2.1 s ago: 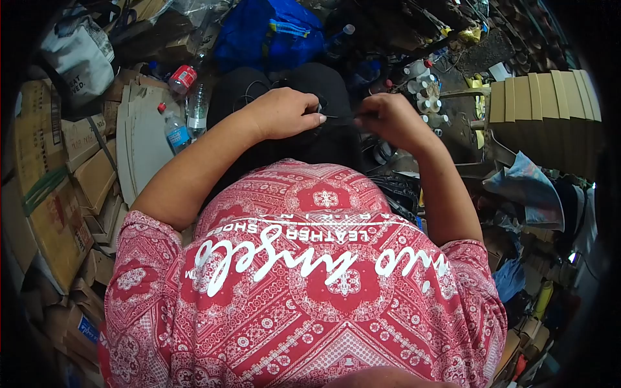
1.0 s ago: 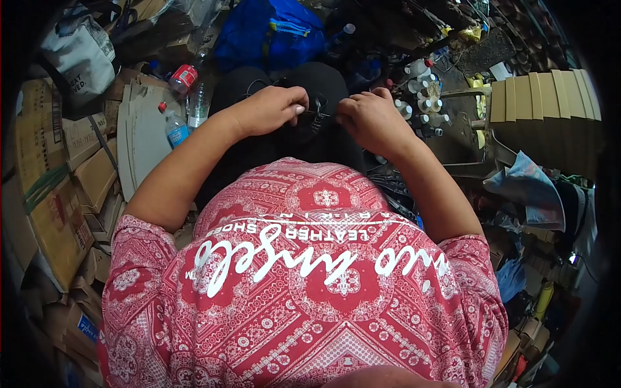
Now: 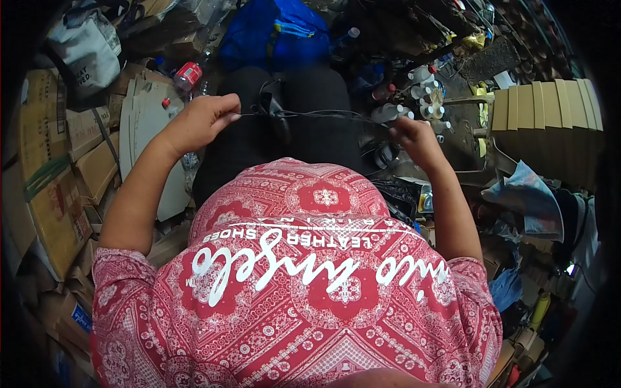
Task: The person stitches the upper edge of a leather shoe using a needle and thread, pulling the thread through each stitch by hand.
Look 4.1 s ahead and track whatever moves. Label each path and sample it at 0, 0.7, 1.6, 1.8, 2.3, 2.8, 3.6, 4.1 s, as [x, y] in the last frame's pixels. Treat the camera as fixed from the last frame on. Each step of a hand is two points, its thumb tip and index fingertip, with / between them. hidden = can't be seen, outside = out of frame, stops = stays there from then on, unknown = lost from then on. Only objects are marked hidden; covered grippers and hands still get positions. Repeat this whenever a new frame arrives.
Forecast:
black leather shoe upper: [277, 112] [279, 108] [300, 105] [308, 109] [335, 125] [317, 109] [301, 105] [301, 105]
metal sewing needle: hidden hidden hidden [253, 113] [278, 120] [290, 123] hidden hidden
dark sewing thread: [315, 113] [282, 114] [261, 116] [305, 108] [348, 114] [316, 119] [339, 120] [332, 127]
left hand: [236, 115]/[232, 113] [264, 126]/[266, 122] [200, 142]/[203, 138] [250, 107]/[261, 108] [311, 145]/[319, 130] [288, 131]/[290, 120] [164, 96]/[164, 88] [276, 109]/[292, 92]
right hand: [394, 129]/[394, 129] [289, 112]/[308, 96] [326, 108]/[334, 105] [333, 107]/[338, 109] [366, 131]/[369, 138] [337, 120]/[348, 120] [419, 150]/[420, 144] [371, 139]/[361, 127]

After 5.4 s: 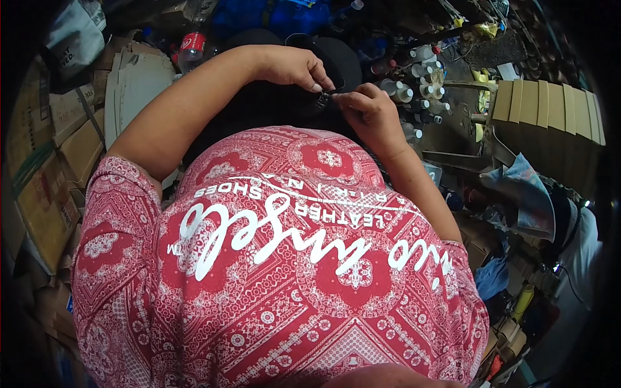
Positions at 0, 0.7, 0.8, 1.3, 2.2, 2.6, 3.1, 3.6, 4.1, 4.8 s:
black leather shoe upper: [310, 92] [313, 92] [314, 91] [305, 73] [305, 73] [315, 91] [311, 88] [318, 85] [317, 86] [320, 92]
metal sewing needle: [335, 94] hidden hidden hidden hidden hidden [395, 97] [344, 92] stops
dark sewing thread: hidden hidden hidden [350, 80] [355, 101] [353, 105] [349, 111] hidden hidden hidden
left hand: [318, 93]/[329, 91] [320, 85]/[326, 75] [321, 78]/[325, 65] [257, 30]/[260, 39] [211, 44]/[219, 18] [337, 85]/[331, 74] [333, 83]/[327, 76] [330, 82]/[337, 80] [328, 82]/[336, 82] [330, 90]/[341, 87]
right hand: [345, 107]/[338, 101] [338, 100]/[331, 91] [338, 100]/[335, 93] [379, 64]/[371, 73] [413, 121]/[413, 112] [346, 104]/[354, 108] [400, 119]/[405, 130] [365, 107]/[355, 96] [352, 114]/[346, 99] [357, 101]/[348, 97]

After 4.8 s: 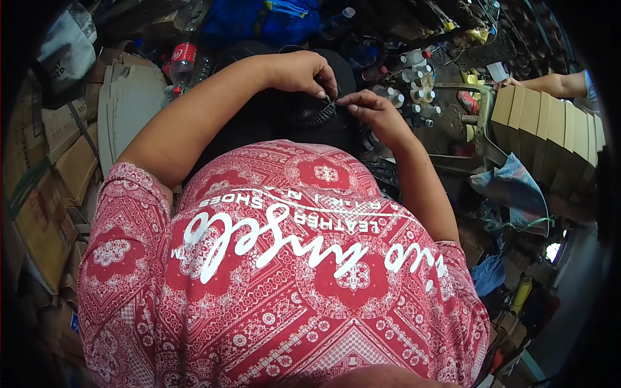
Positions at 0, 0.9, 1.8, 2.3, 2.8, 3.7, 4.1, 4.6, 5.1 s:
black leather shoe upper: [312, 101] [311, 96] [313, 97] [315, 96] [318, 100] [324, 98] [321, 101] [308, 87] [308, 87]
metal sewing needle: hidden [316, 92] [319, 102] [316, 100] [329, 103] [352, 108] hidden hidden hidden
dark sewing thread: hidden hidden hidden hidden hidden [358, 98] [321, 86] [264, 73] [311, 99]
left hand: [323, 99]/[333, 96] [290, 89]/[309, 85] [305, 99]/[317, 98] [304, 102]/[317, 96] [318, 106]/[320, 99] [321, 102]/[322, 99] [313, 101]/[313, 98] [191, 60]/[193, 61] [194, 91]/[191, 85]
right hand: [349, 109]/[340, 105] [345, 120]/[338, 108] [350, 115]/[337, 105] [344, 117]/[334, 104] [335, 109]/[334, 103] [375, 98]/[378, 94] [347, 112]/[343, 109] [384, 109]/[383, 110] [368, 127]/[365, 119]

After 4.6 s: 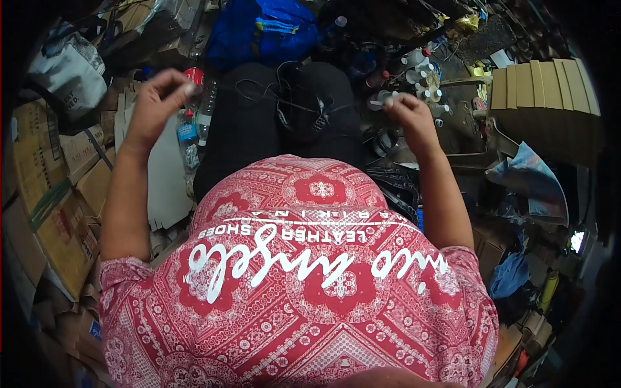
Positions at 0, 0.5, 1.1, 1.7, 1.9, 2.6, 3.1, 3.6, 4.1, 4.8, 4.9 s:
black leather shoe upper: [304, 101] [304, 101] [304, 101] [304, 112] [305, 115] stops
dark sewing thread: [257, 92] [304, 111] hidden hidden hidden hidden hidden hidden hidden hidden hidden
left hand: [189, 87]/[192, 89] [196, 114]/[193, 109] [267, 101]/[279, 81] [313, 111]/[317, 105] [312, 114]/[318, 110] [305, 119]/[320, 115] [307, 114]/[317, 106] [307, 114]/[312, 108] [308, 116]/[313, 111] [310, 115]/[316, 108] [313, 114]/[318, 108]
right hand: [382, 112]/[381, 113] [366, 132]/[363, 124] [387, 130]/[377, 115] [333, 118]/[329, 111] [330, 124]/[329, 116] [339, 118]/[325, 116] [332, 122]/[327, 117] [342, 116]/[332, 110] [340, 129]/[329, 119] stops

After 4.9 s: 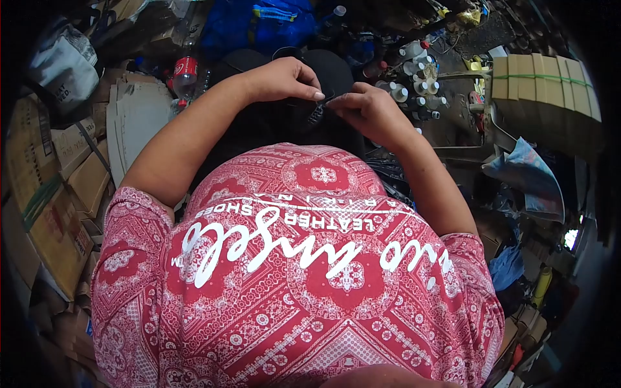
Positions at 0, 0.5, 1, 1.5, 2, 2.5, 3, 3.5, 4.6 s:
black leather shoe upper: [305, 107] [302, 99] [304, 107] [302, 109] [303, 111] [303, 102] [288, 83] [296, 83] [310, 65]
dark sewing thread: hidden [290, 104] hidden hidden hidden [303, 86] [291, 85] [334, 102] [311, 78]
left hand: [313, 103]/[318, 97] [314, 81]/[322, 68] [314, 104]/[321, 101] [308, 104]/[326, 106] [305, 106]/[322, 105] [274, 120]/[286, 94] [233, 29]/[227, 51] [220, 40]/[227, 56] [287, 96]/[291, 78]
right hand: [342, 114]/[332, 107] [337, 122]/[330, 110] [334, 121]/[329, 111] [336, 123]/[327, 113] [334, 112]/[324, 110] [328, 123]/[332, 110] [385, 72]/[383, 101] [382, 81]/[375, 98] [324, 95]/[337, 97]

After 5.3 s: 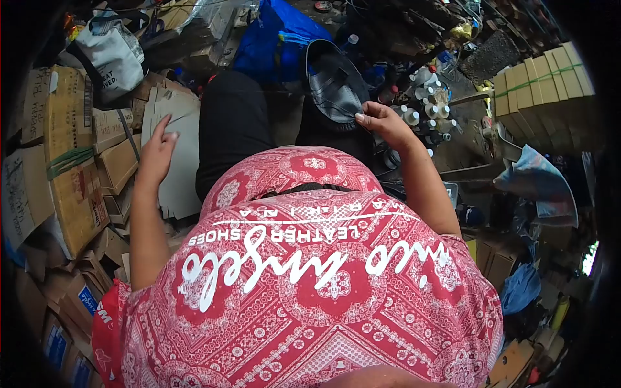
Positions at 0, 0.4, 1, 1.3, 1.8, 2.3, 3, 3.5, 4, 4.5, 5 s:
black leather shoe upper: [337, 85] [337, 88] [335, 97] [331, 98] [331, 103] [334, 105] [333, 106] [334, 103] [319, 113] stops
dark sewing thread: [291, 116] [275, 124] [298, 133] [308, 137] hidden hidden hidden hidden hidden hidden hidden
left hand: [171, 133]/[167, 115] [205, 126]/[199, 104] [305, 117]/[311, 102] [302, 113]/[305, 100] [323, 106]/[317, 114] [316, 124]/[300, 112] [307, 129]/[293, 121] [306, 121]/[320, 109] [295, 131]/[297, 130] [318, 149]/[314, 133] [310, 124]/[310, 117]
right hand: [355, 118]/[360, 120] [361, 117]/[362, 122] [363, 132]/[365, 133] [357, 134]/[359, 135] [355, 139]/[355, 139] [352, 131]/[363, 143] [358, 130]/[366, 142] [359, 138]/[359, 136] [340, 125]/[344, 121] [342, 131]/[351, 132] [350, 147]/[361, 151]

